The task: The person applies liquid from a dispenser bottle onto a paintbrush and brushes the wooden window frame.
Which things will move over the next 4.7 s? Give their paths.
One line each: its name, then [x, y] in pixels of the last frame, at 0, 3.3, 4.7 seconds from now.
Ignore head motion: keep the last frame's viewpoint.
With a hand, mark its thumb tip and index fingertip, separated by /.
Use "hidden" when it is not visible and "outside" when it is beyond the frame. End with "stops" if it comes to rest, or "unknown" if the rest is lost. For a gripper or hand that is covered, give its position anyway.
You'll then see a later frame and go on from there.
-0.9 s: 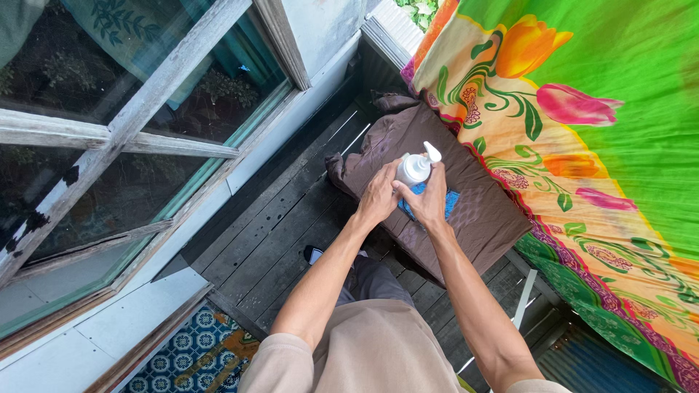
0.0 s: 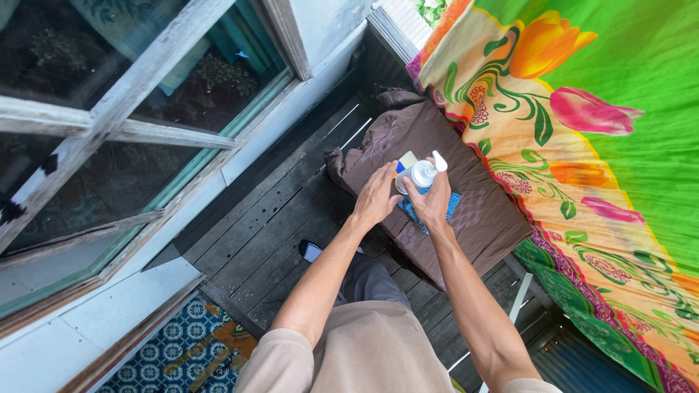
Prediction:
white pump dispenser bottle: [421, 175] hidden outside

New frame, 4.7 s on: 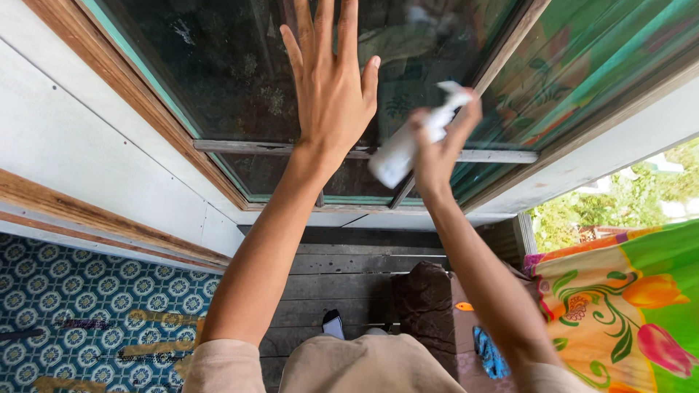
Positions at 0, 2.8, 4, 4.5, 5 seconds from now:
white pump dispenser bottle: [411, 142] [159, 54] [409, 100] [533, 135] [595, 155]
left hand: [376, 56]/outside [105, 107]/outside [243, 89]/[189, 34] [359, 107]/[338, 53] [449, 145]/[444, 94]
right hand: [406, 123]/[458, 88] [117, 21]/[118, 3] [407, 94]/[435, 29] [531, 127]/[599, 81] [595, 143]/[672, 109]

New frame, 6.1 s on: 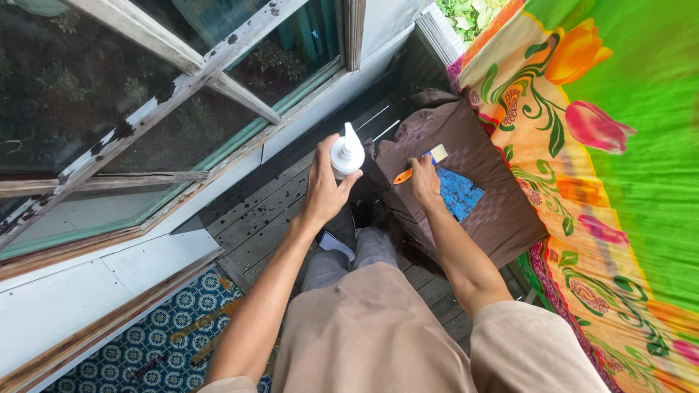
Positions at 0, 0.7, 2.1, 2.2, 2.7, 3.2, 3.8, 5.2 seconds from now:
white pump dispenser bottle: [346, 156] [311, 128] outside outside outside outside outside outside
orange-handled paintbrush: [421, 165] [405, 89] outside outside outside outside outside outside
left hand: [359, 172]/[335, 136] [331, 142]/[289, 107] outside unknown
right hand: [412, 170]/[411, 159] [395, 103]/[393, 97] unknown

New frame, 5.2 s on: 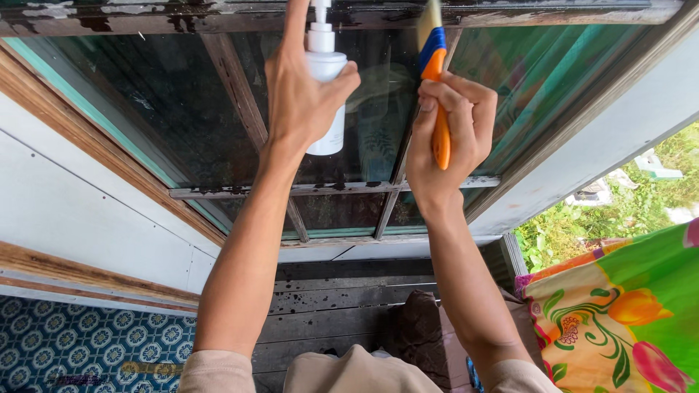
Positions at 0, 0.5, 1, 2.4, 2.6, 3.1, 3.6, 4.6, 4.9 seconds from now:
white pump dispenser bottle: [324, 83] [171, 130] [118, 148] [127, 133] [121, 126] [22, 148] [10, 148] outside outside
orange-handled paintbrush: [435, 79] [306, 84] [144, 109] [151, 112] [185, 109] [89, 110] [60, 118] [14, 117] [11, 126]
left hand: [350, 69]/outside [200, 113]/[99, 48] [160, 125]/[31, 66] [157, 110]/[41, 59] [153, 104]/[50, 45] [60, 124]/outside [44, 125]/outside [7, 134]/outside [15, 119]/outside
right hand: [433, 92]/[427, 83] [294, 101]/[284, 92] [165, 124]/[150, 117] [168, 130]/[157, 123] [188, 131]/[174, 124] [97, 132]/[78, 123] [75, 140]/[52, 133] [22, 133]/outside [28, 143]/[7, 137]

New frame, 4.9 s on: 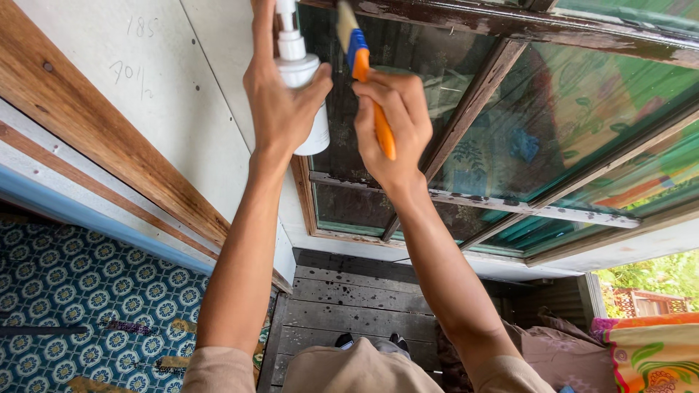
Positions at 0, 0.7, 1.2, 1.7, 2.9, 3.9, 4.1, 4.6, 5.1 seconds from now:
white pump dispenser bottle: [300, 85] [291, 128] [295, 136] [306, 126] [379, 105] [451, 126] [467, 130] [468, 121] [466, 130]
orange-handled paintbrush: [365, 76] [382, 92] [328, 108] [374, 89] [497, 104] [506, 123] [533, 124] [539, 124] [549, 110]
left hand: [325, 67]/[273, 0] [313, 112]/[252, 50] [318, 121]/[260, 67] [334, 111]/[279, 50] [412, 86]/[372, 19] [482, 118]/[468, 49] [495, 120]/[485, 53] [496, 110]/[497, 37] [485, 116]/[496, 49]
right hand: [364, 95]/[359, 86] [368, 110]/[364, 100] [332, 122]/[326, 109] [365, 117]/[361, 106] [471, 124]/[468, 117] [514, 138]/[513, 128] [528, 136]/[531, 131] [525, 145]/[527, 130] [529, 139]/[530, 124]

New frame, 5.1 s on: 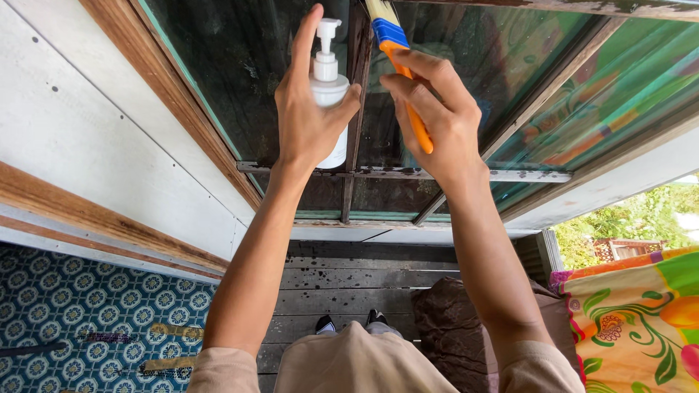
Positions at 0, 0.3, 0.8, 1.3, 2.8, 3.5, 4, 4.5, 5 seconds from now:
white pump dispenser bottle: [329, 103] [347, 86] [337, 127] [342, 144] [337, 159] [347, 170] [348, 180] [376, 183] [423, 196]
orange-handled paintbrush: [400, 70] [397, 105] [385, 143] [386, 144] [368, 186] [393, 179] [407, 198] [447, 197] [448, 204]
left hand: [356, 85]/[318, 12] [369, 68]/[338, 0] [360, 112]/[320, 49] [362, 130]/[324, 77] [355, 149]/[325, 100] [364, 164]/[338, 119] [365, 172]/[338, 132] [391, 178]/[371, 135] [439, 192]/[430, 149]
right hand: [393, 103]/[384, 87] [395, 121]/[389, 110] [385, 154]/[376, 142] [388, 162]/[381, 151] [371, 199]/[364, 191] [385, 201]/[383, 193] [397, 206]/[397, 200] [443, 204]/[442, 196] [445, 212]/[444, 207]

